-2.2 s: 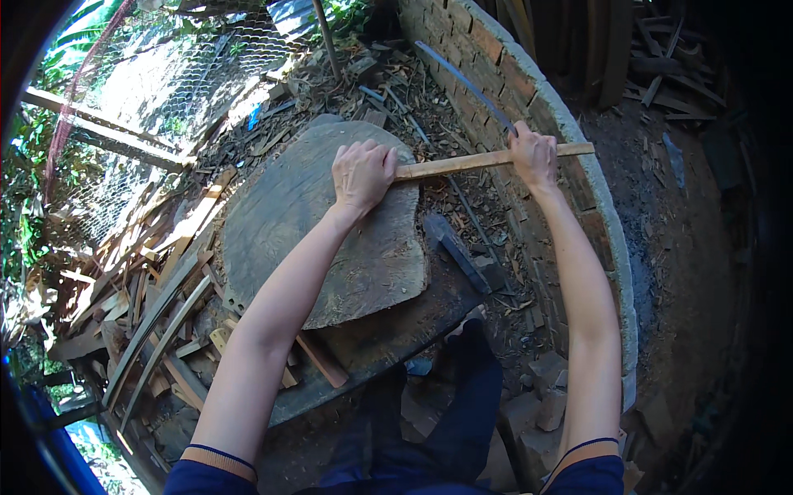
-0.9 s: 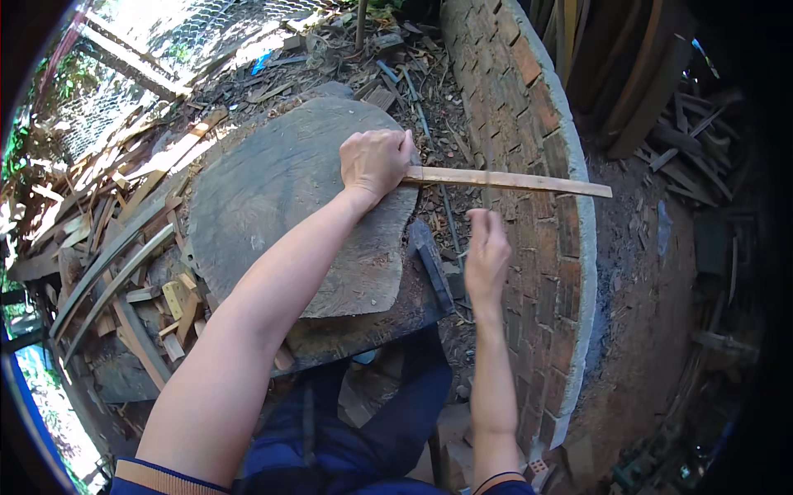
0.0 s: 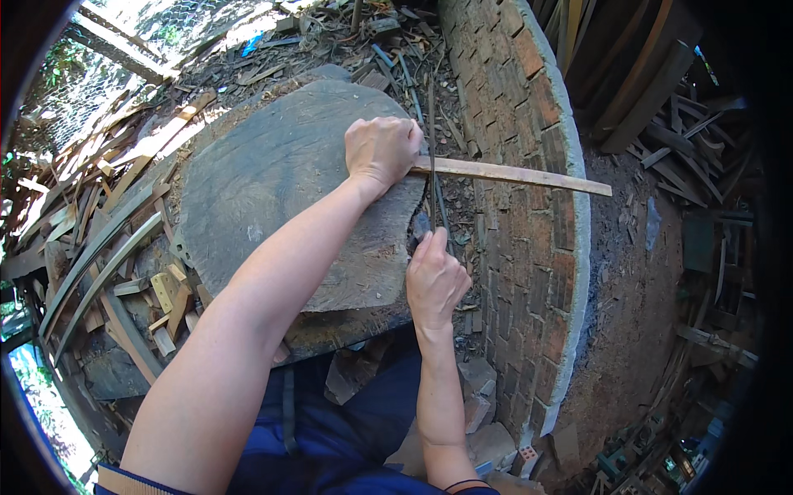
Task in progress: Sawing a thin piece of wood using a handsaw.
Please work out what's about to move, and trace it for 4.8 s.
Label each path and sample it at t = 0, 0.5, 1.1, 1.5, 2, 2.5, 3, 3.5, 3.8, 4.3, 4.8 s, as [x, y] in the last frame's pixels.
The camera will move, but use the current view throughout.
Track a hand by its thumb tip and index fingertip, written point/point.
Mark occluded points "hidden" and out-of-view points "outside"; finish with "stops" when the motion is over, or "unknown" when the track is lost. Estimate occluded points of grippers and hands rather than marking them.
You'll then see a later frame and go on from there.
narrow metal saw blade: [432, 158] [428, 139] [431, 127] [432, 133] [427, 167] [436, 158] [442, 118] [438, 134] [441, 129] [435, 133] [432, 151]
right hand: [426, 234]/[432, 242] [432, 215]/[436, 221] [431, 199]/[437, 204] [434, 209]/[437, 215] [428, 236]/[431, 241] [432, 233]/[438, 233] [436, 204]/[444, 199] [432, 212]/[436, 213] [430, 213]/[438, 208] [427, 208]/[435, 208] [431, 224]/[436, 229]

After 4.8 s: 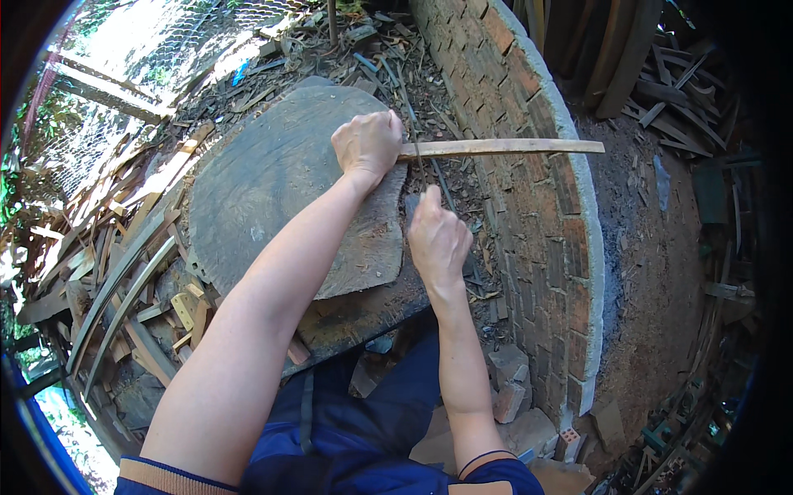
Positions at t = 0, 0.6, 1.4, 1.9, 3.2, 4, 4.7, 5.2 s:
narrow metal saw blade: [413, 131] [423, 160] [419, 170] [413, 153] [411, 144] [414, 139] [414, 112] [412, 122]
right hand: [425, 201]/[431, 205] [429, 226]/[433, 229] [431, 242]/[433, 247] [420, 203]/[423, 203] [425, 205]/[427, 209] [424, 203]/[428, 206] [424, 188]/[427, 183] [423, 190]/[427, 187]

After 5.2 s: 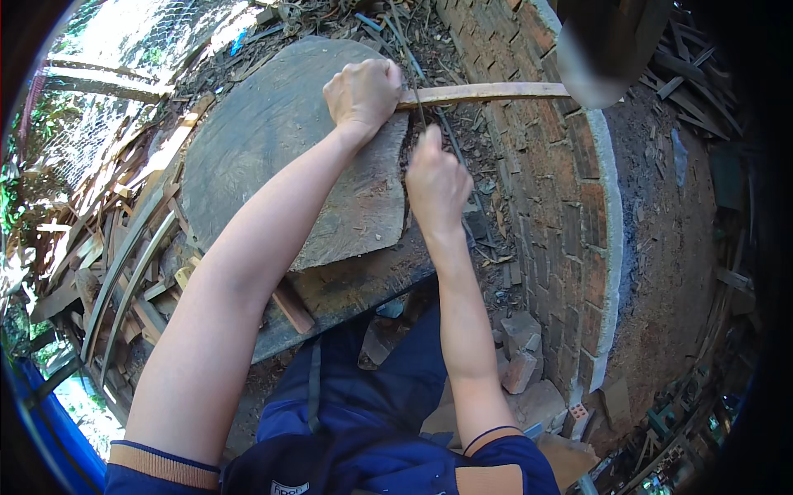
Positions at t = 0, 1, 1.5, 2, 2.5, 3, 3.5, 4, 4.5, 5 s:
thin light wooden strip: [492, 90] [493, 94] [494, 94] [501, 106] [502, 107] [476, 150] [525, 228] [492, 296] [485, 238] [478, 213]
narrow metal saw blade: [410, 74] [417, 93] [412, 66] [420, 60] [414, 67] [445, 70] [672, 116] [707, 133] [488, 130] [453, 96]
left hand: [388, 66]/[383, 82] [390, 65]/[387, 81] [393, 65]/[386, 81] [397, 65]/[393, 84] [397, 74]/[384, 87] [391, 135]/[382, 117] [332, 250]/[332, 229] [299, 318]/[334, 278] [369, 257]/[369, 231] [378, 190]/[361, 192]
right hand: [425, 147]/[430, 144] [431, 170]/[434, 172] [425, 141]/[428, 143] [423, 138]/[432, 140] [420, 131]/[426, 137] [447, 140]/[450, 152] [590, 259]/[600, 245] [610, 309]/[605, 285] [492, 242]/[495, 233] [480, 186]/[484, 196]

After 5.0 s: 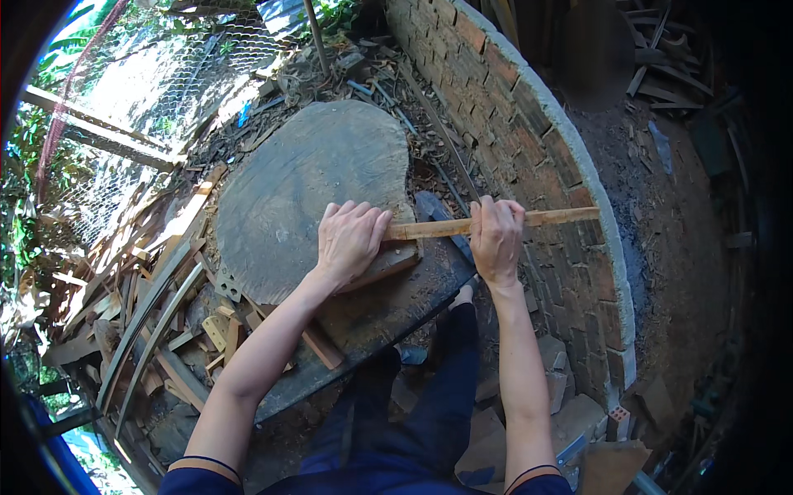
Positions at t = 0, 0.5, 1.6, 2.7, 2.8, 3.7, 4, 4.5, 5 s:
thin light wooden strip: [478, 225] [490, 206] [484, 195] [493, 192] [493, 193] [482, 189] [483, 188] [488, 198] [494, 192]
narrow metal saw blade: [441, 134] [454, 136] [472, 127] [422, 168] [423, 172] [426, 229] [417, 202] [422, 207] [423, 175]
left hand: [393, 219]/[379, 225] [397, 182]/[388, 189] [400, 175]/[392, 198] [403, 173]/[399, 194] [404, 173]/[401, 195] [391, 170]/[385, 189] [391, 172]/[388, 193] [394, 176]/[393, 198] [403, 174]/[400, 195]
right hand: [476, 202]/[481, 211] [481, 181]/[490, 190] [478, 209]/[484, 220] [434, 253]/[441, 255] [434, 244]/[442, 246] [437, 296]/[442, 295] [436, 274]/[439, 278] [434, 270]/[440, 272] [438, 247]/[443, 253]

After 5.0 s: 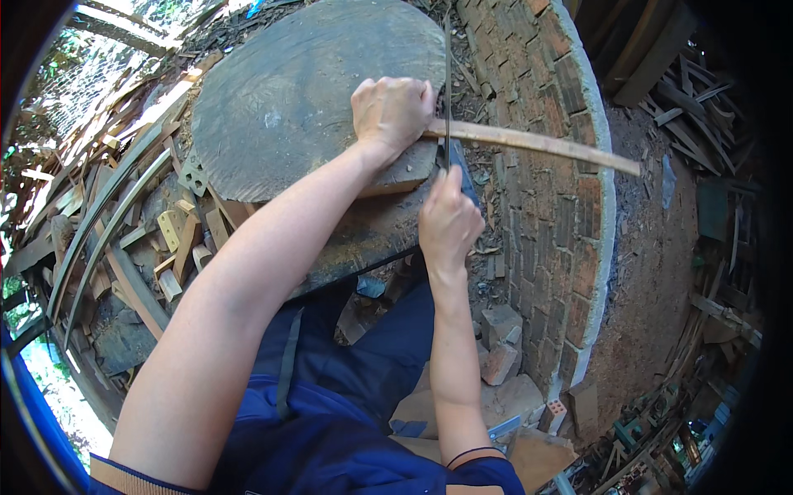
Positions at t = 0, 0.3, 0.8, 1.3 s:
narrow metal saw blade: [447, 94] [438, 124] [443, 82] [435, 132]
right hand: [442, 176]/[446, 184] [435, 205]/[438, 210] [439, 167]/[442, 172] [437, 206]/[439, 211]

